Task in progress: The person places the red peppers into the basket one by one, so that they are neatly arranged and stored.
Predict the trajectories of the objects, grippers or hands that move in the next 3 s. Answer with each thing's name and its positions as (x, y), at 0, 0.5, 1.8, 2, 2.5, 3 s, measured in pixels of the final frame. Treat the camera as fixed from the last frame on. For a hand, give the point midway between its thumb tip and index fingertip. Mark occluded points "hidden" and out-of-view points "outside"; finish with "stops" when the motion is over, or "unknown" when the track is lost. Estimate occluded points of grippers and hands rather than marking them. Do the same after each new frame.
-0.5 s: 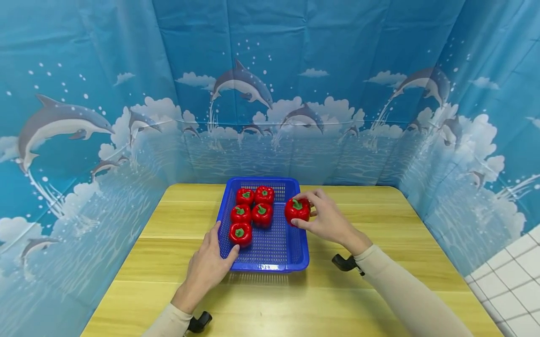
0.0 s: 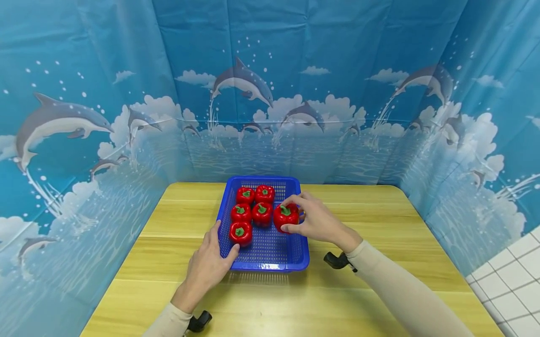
red bell pepper: (286, 216) (275, 222) (261, 235) stops
right hand: (289, 218) (280, 224) (272, 233) (271, 233) (278, 224) (288, 214)

